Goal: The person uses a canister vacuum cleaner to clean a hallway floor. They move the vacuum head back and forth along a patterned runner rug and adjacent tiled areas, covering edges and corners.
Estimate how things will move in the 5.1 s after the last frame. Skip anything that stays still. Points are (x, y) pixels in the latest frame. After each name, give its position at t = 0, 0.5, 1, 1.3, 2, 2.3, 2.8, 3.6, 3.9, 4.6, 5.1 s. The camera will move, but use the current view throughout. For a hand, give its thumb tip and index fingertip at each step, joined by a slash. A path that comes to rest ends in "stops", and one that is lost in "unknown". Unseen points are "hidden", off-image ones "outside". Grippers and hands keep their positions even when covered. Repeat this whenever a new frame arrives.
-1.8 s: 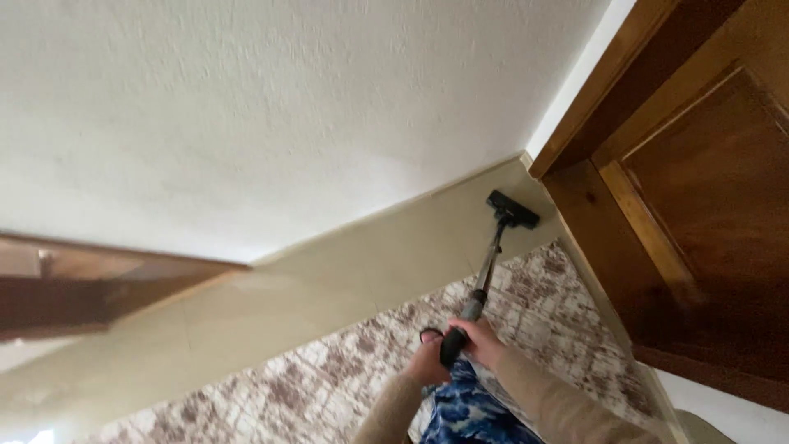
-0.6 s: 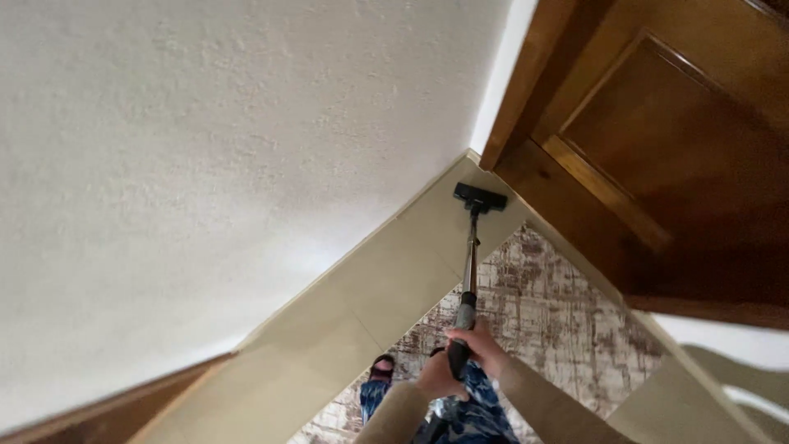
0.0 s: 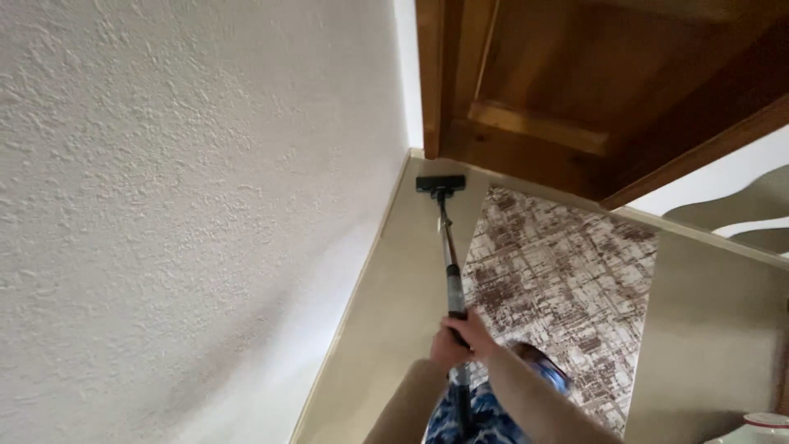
metal vacuum wand with black floor head: (450, 257) (486, 237) (541, 266) (548, 298) (542, 288) (521, 267) (533, 276) (576, 389) (583, 424) (598, 394) (612, 377)
left hand: (475, 348)/(454, 324) (492, 339)/(480, 315) (531, 321)/(538, 303) (569, 331)/(565, 338) (542, 335)/(533, 327) (518, 305)/(512, 304) (531, 302)/(524, 293) (573, 431)/(561, 405) outside/(562, 439) (584, 423)/(579, 407) (600, 399)/(590, 391)
right hand: (446, 313)/(452, 316) (473, 299)/(481, 308) (534, 336)/(542, 343) (541, 397)/(549, 394) (498, 368)/(507, 368) (471, 324)/(482, 331) (488, 334)/(495, 339) outside outside outside (551, 431)/(556, 436)

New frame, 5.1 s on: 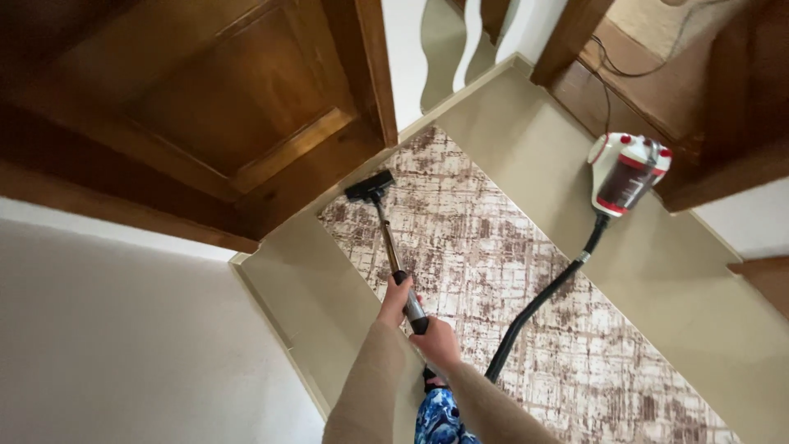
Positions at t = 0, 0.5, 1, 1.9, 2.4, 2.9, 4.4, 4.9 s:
metal vacuum wand with black floor head: (393, 259) (410, 270) (458, 290) (439, 284) (440, 276) (427, 287) (452, 367) (450, 319)
left hand: (410, 276)/(404, 279) (431, 294)/(421, 286) (484, 317)/(474, 313) (466, 304)/(444, 298) (464, 298)/(441, 292) (440, 309)/(436, 309) (461, 403)/(444, 379) (448, 348)/(432, 324)
right hand: (414, 339)/(422, 334) (434, 352)/(441, 345) (495, 385)/(505, 378) (475, 368)/(482, 363) (469, 365)/(476, 362) (434, 376)/(442, 372) outside (411, 397)/(420, 398)

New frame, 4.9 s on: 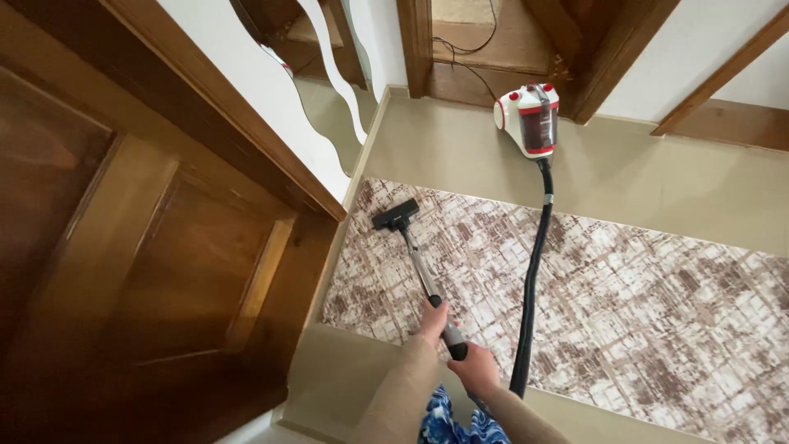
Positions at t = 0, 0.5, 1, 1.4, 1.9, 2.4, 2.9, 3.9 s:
metal vacuum wand with black floor head: (427, 282) (401, 253) (415, 291) (423, 326) (414, 308) (398, 284) (375, 240) (374, 170)
left hand: (446, 304)/(424, 300) (414, 274)/(407, 271) (433, 314)/(413, 309) (444, 345)/(427, 339) (432, 327)/(418, 322) (423, 309)/(402, 295) (395, 271)/(375, 255) (355, 214)/(355, 212)
right hand: (451, 365)/(460, 359) (414, 331)/(420, 329) (434, 375)/(440, 374) (448, 415)/(458, 412) (434, 399)/(440, 391) (400, 362)/(411, 361) (368, 312)/(380, 311) (355, 216)/(360, 221)

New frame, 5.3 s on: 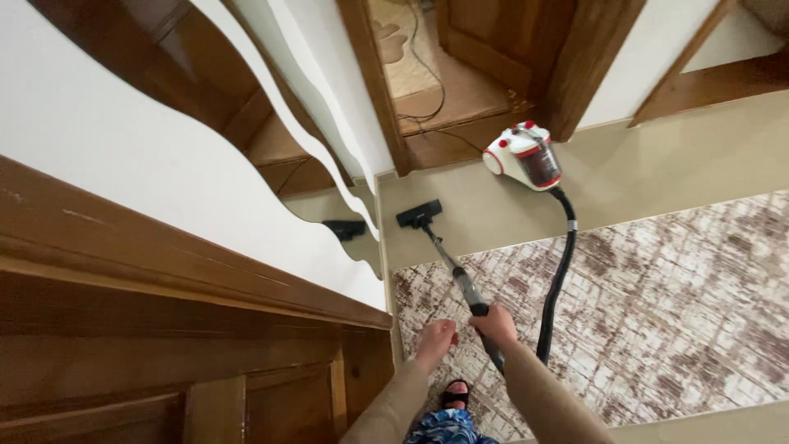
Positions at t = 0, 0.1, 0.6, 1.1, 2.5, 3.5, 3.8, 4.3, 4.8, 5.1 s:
metal vacuum wand with black floor head: (455, 269) (463, 281) (519, 368) (587, 432) outside (629, 389) (589, 413) outside outside outside
white and red vacuum canister: (525, 155) (525, 155) (525, 155) (525, 155) (640, 297) (566, 223) (550, 236) (528, 274) (492, 333) (493, 348)
left hand: (458, 323)/(455, 326) (477, 333)/(470, 334) (558, 403)/(546, 401) outside/(585, 439) outside (628, 435)/(615, 417) outside/(573, 417) outside outside outside
right hand: (471, 322)/(480, 323) (480, 340)/(491, 340) (558, 443)/(566, 443) outside outside outside outside outside outside outside

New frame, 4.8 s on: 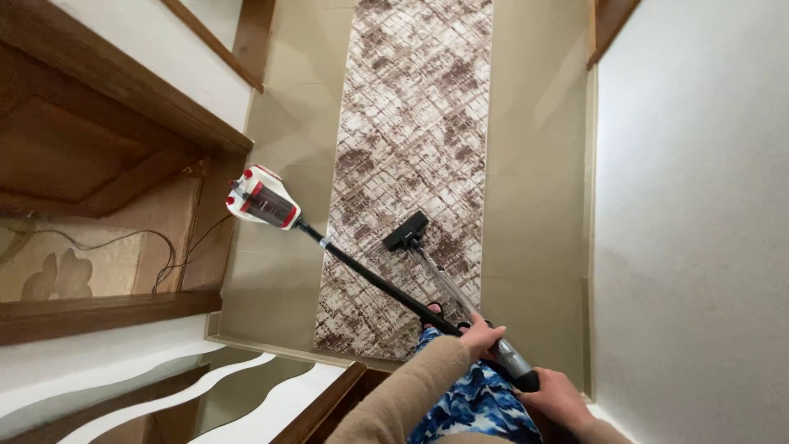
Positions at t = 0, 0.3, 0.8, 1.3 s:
metal vacuum wand with black floor head: (457, 296) (489, 310) (495, 305) (496, 305)
white and red vacuum canister: (264, 200) (279, 206) (293, 215) (305, 200)
left hand: (504, 328)/(470, 314) (545, 346)/(502, 328) (552, 359)/(511, 327) (554, 375)/(511, 338)
right hand: (516, 396)/(526, 395) (567, 422)/(567, 410) (545, 425)/(553, 405) (542, 434)/(556, 408)

